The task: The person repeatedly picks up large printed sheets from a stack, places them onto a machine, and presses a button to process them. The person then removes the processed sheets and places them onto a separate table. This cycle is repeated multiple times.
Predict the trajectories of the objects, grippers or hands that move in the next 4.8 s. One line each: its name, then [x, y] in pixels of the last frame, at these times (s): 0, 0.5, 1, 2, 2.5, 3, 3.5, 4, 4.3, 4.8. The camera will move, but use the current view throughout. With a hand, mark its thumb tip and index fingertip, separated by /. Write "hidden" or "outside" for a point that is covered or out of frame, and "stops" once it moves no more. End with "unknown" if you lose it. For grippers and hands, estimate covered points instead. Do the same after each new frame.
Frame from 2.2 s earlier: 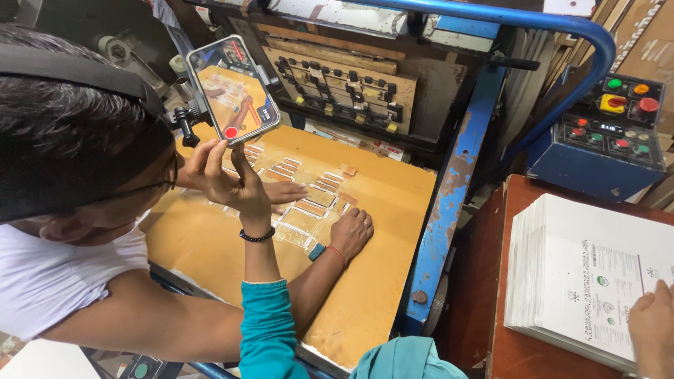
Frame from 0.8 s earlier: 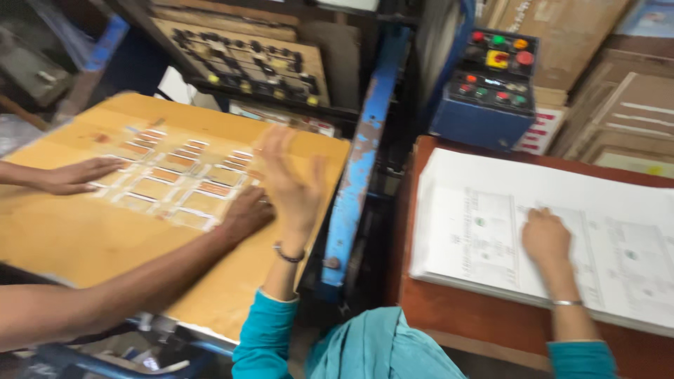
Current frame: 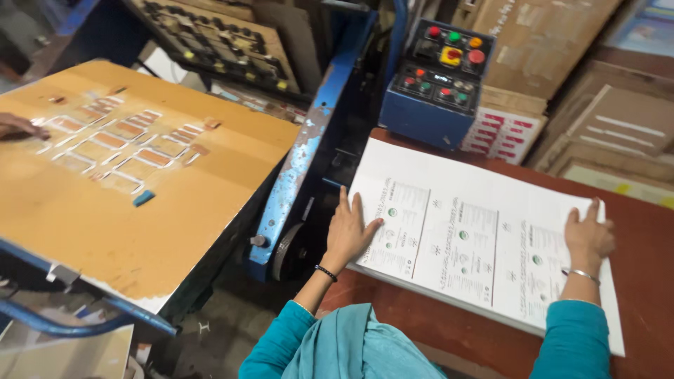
large printed sheet: hidden hidden hidden [111, 133] [111, 133] [111, 133] hidden hidden hidden [90, 90]
left hand: [383, 222]/[355, 194] [378, 215]/[344, 190] [377, 211]/[345, 191] [400, 174]/[370, 156] [398, 171]/[370, 152] [409, 176]/[387, 154] [398, 190]/[389, 177] [328, 190]/[350, 193] [313, 179]/[334, 181] [302, 205]/[312, 206]
right hand: [576, 209]/[604, 196] [588, 191]/[602, 190] unknown

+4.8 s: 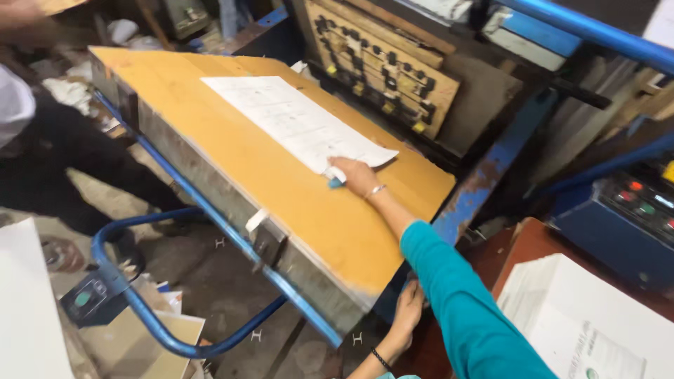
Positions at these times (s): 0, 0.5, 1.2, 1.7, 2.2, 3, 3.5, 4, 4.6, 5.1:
large printed sheet: [295, 121] outside outside outside outside outside hidden hidden hidden hidden
large printed sheet: hidden [271, 164] hidden hidden hidden outside outside outside outside outside
large printed sheet: hidden hidden hidden hidden hidden [312, 189] hidden hidden hidden [356, 190]
left hand: [422, 282]/[430, 285] [384, 288]/[411, 285] outside/[482, 343] outside/[497, 356] [447, 360]/[436, 325] [424, 322]/[442, 321] outside/[477, 332] outside/[467, 348] [442, 340]/[446, 325] [365, 302]/[394, 298]
right hand: [345, 175]/[333, 161] outside outside outside [456, 159]/[461, 133] outside outside outside [547, 157]/[548, 141] [408, 230]/[394, 226]

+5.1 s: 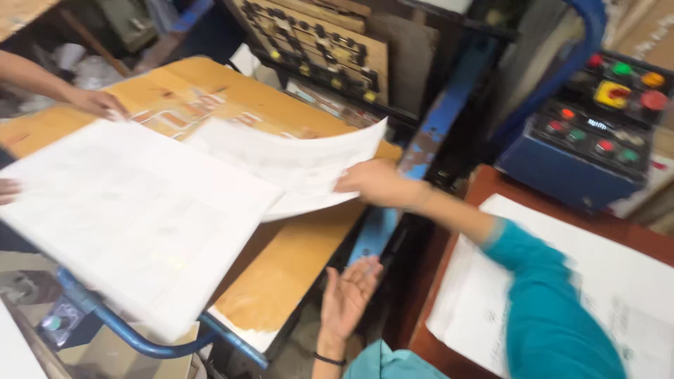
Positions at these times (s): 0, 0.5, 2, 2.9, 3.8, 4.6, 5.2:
large printed sheet: [290, 163] [648, 366] [643, 286] [643, 286] hidden hidden hidden
large printed sheet: [132, 221] [132, 221] hidden outside [635, 334] [590, 264] [590, 264]
large printed sheet: hidden hidden hidden [286, 150] hidden [262, 71] [591, 301]
left hand: [330, 270]/[359, 260] [454, 307]/[444, 277] [408, 182]/[434, 189] [456, 255]/[460, 246] [447, 332]/[453, 277] [378, 202]/[404, 206] [350, 256]/[377, 242]
right hand: [359, 193]/[345, 192] outside [427, 99]/[427, 82] outside outside [333, 124]/[327, 108] outside

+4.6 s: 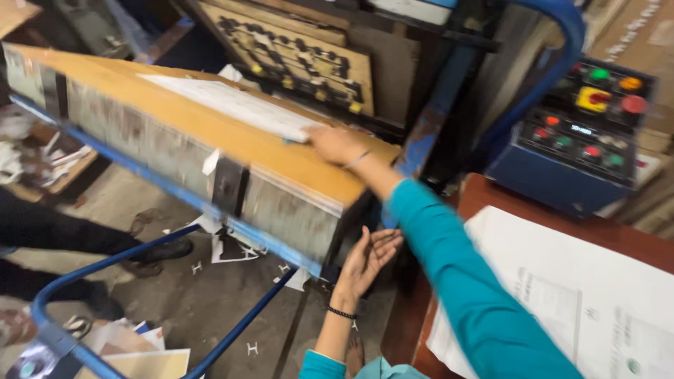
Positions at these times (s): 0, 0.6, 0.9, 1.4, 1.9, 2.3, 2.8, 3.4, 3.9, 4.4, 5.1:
large printed sheet: [237, 105] [579, 354] outside outside [626, 357] [642, 329] [642, 329] hidden hidden hidden hidden
large printed sheet: hidden [216, 196] [216, 196] hidden hidden hidden [307, 205] outside [631, 357] [621, 348] [565, 284]
large printed sheet: hidden hidden hidden hidden hidden hidden [136, 242] [136, 242] hidden hidden [248, 129]
left hand: [364, 229]/[390, 232] [335, 288]/[363, 272] [471, 292]/[466, 267] [438, 370]/[450, 307] [464, 349]/[449, 276] [402, 234]/[415, 232] [326, 256]/[354, 243] [478, 275]/[470, 259] [431, 371]/[451, 300] [464, 372]/[451, 286] [377, 261]/[393, 255]
right hand: [317, 148]/[310, 131] outside outside outside outside [436, 117]/[437, 99] [384, 216]/[362, 216] outside outside outside [315, 172]/[303, 171]

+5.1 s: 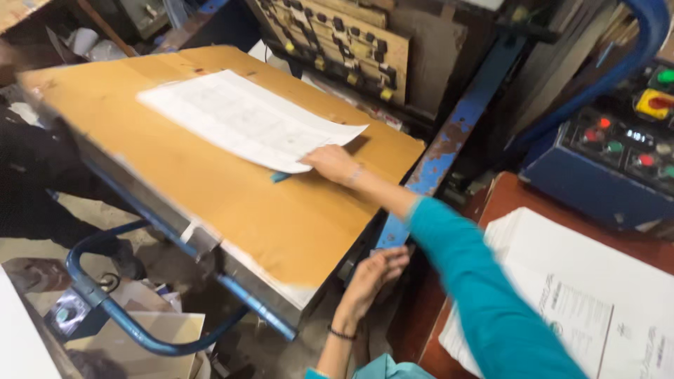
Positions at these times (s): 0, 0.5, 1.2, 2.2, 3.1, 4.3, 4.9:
large printed sheet: [247, 118] [651, 368] [635, 365] [616, 300] hidden hidden hidden
large printed sheet: hidden [244, 168] hidden hidden [646, 357] [578, 296] [578, 296]
large printed sheet: hidden hidden hidden hidden [296, 154] hidden [230, 103]
left hand: [381, 262]/[399, 255] [397, 261]/[424, 255] [440, 370]/[466, 303] [391, 227]/[397, 222] [462, 273]/[469, 254] [459, 369]/[447, 277] [381, 275]/[388, 261]

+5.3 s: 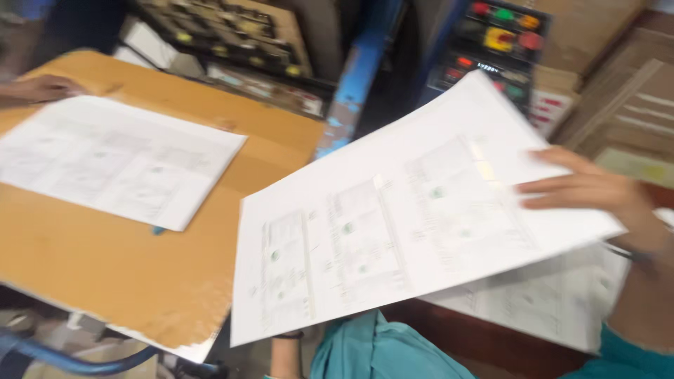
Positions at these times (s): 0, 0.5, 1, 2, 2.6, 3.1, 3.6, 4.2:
large printed sheet: [405, 221] [587, 266] [534, 253] [504, 214] [504, 214] hidden hidden hidden
large printed sheet: [111, 158] [111, 158] [136, 130] [176, 85] [538, 263] [548, 261] [533, 257] [479, 235]
left hand: [264, 263]/[297, 245] [411, 259]/[395, 224] [384, 286]/[380, 257] [349, 232]/[357, 226] [330, 232]/[357, 213] [415, 272]/[394, 206] [400, 287]/[400, 235] [379, 260]/[365, 227]
right hand: [557, 226]/[525, 204] outside [661, 207]/[652, 196] [246, 127]/[232, 119] outside outside [662, 212]/[668, 205] [399, 66]/[396, 50]

